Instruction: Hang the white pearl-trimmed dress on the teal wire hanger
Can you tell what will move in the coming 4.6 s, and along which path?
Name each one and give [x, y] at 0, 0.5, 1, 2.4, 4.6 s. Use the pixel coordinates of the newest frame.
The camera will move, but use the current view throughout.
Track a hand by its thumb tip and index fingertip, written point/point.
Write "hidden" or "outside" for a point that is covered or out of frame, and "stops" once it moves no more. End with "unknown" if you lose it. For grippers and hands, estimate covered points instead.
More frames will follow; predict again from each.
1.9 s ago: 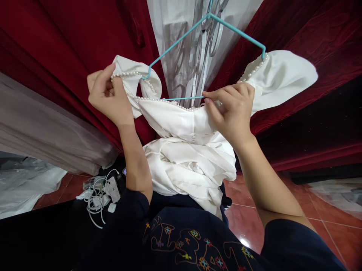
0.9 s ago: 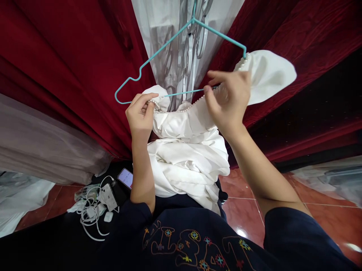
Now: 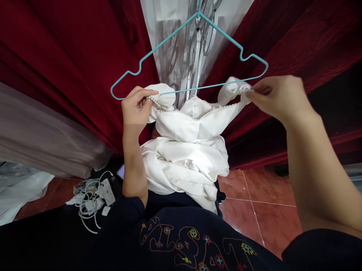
white pearl-trimmed dress: [187, 143] [186, 149] [184, 149] [183, 153] [192, 138]
teal wire hanger: [192, 56] [199, 57] [203, 57] [204, 59] [195, 56]
left hand: [152, 99]/[159, 95] [156, 103]/[160, 99] [125, 100]/[122, 101] [131, 53]/[138, 42] [150, 57]/[160, 59]
right hand: [248, 97]/[249, 95] [218, 95]/[216, 94] [224, 99]/[225, 99] [218, 103]/[220, 104] [291, 51]/[299, 51]

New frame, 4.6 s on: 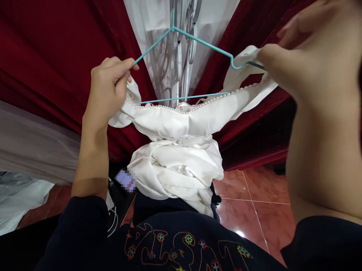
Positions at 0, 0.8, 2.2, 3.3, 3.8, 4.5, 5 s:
white pearl-trimmed dress: [182, 145] [177, 146] [172, 162] [171, 163] [173, 160] [171, 160] [170, 161]
teal wire hanger: [178, 69] [177, 70] [182, 71] [177, 75] [178, 75] [171, 73] [169, 74]
left hand: [135, 73]/[146, 73] [123, 78]/[143, 70] [137, 82]/[129, 76] [111, 116]/[106, 120] [146, 110]/[143, 105] [133, 99]/[150, 107] [132, 101]/[150, 105]
right hand: [269, 61]/[275, 61] [263, 83]/[266, 89] [238, 62]/[243, 72] [176, 108]/[175, 108] [180, 106]/[178, 108] [231, 82]/[225, 71] [250, 99]/[252, 96]

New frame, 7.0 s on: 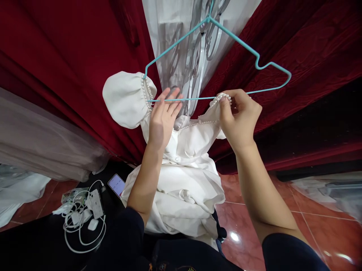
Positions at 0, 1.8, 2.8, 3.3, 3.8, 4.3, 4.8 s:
teal wire hanger: [208, 64] [196, 67] [197, 67] [202, 69] [204, 68] stops
left hand: [161, 97]/[172, 93] [154, 89]/[155, 99] [157, 95]/[157, 101] [175, 117]/[181, 117] [135, 95]/[132, 78] [115, 85]/[117, 81] [163, 104]/[162, 100]
right hand: [223, 97]/[218, 99] [278, 100]/[283, 89] [185, 119]/[185, 104] [194, 112]/[192, 105] [192, 113]/[190, 106] [195, 102]/[196, 107] [192, 103]/[192, 105]

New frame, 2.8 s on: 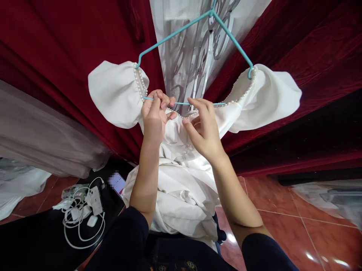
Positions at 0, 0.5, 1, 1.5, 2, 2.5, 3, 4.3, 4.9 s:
teal wire hanger: [204, 66] [208, 68] [210, 66] [211, 64] [209, 64] [199, 64] [200, 63] [221, 63] [217, 64]
left hand: [161, 93]/[161, 99] [179, 116]/[184, 117] [138, 93]/[136, 74] [117, 82]/[119, 78] [166, 103]/[165, 98] [155, 95]/[155, 96] [153, 94]/[155, 97] [117, 98]/[116, 91] [152, 71]/[152, 48]
right hand: [188, 119]/[190, 103] [198, 112]/[196, 104] [196, 113]/[194, 105] [200, 102]/[200, 106] [197, 103]/[196, 105] [244, 88]/[258, 73] [268, 96]/[272, 94] [217, 103]/[217, 102] [216, 103]/[215, 102]

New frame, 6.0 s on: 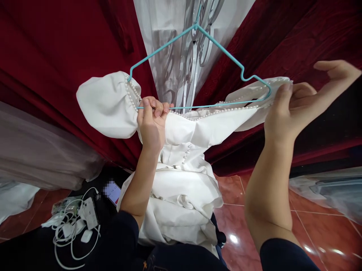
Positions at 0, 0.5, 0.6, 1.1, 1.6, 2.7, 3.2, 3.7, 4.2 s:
teal wire hanger: [191, 73] [192, 71] [190, 73] [194, 74] [198, 76] [203, 74] [201, 74] [194, 72] [184, 75]
left hand: [145, 94]/[154, 109] [145, 92]/[153, 109] [145, 92]/[153, 109] [147, 95]/[155, 109] [160, 128]/[161, 125] [112, 86]/[115, 90] [157, 109]/[158, 112] [150, 109]/[155, 108] [142, 105]/[146, 107]
right hand: [282, 90]/[313, 70] [271, 88]/[301, 69] [262, 84]/[290, 63] [191, 121]/[190, 109] [192, 113]/[190, 113] [190, 109]/[193, 116] [189, 109]/[191, 114] [235, 90]/[246, 86] [269, 84]/[265, 84]

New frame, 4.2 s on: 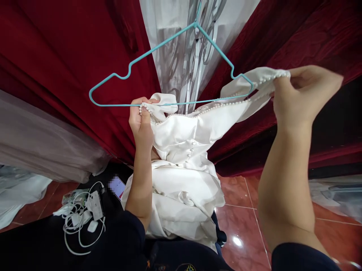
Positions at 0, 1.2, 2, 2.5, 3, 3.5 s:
teal wire hanger: [187, 72] [207, 69] [206, 66] [194, 69] stops
left hand: [145, 101]/[149, 104] [110, 85]/[109, 69] [164, 94]/[169, 98] [157, 93]/[160, 102] stops
right hand: [278, 81]/[273, 81] [221, 103]/[217, 108] [227, 107]/[229, 99] [285, 74]/[297, 75] [263, 70]/[281, 74] [190, 121]/[193, 104]

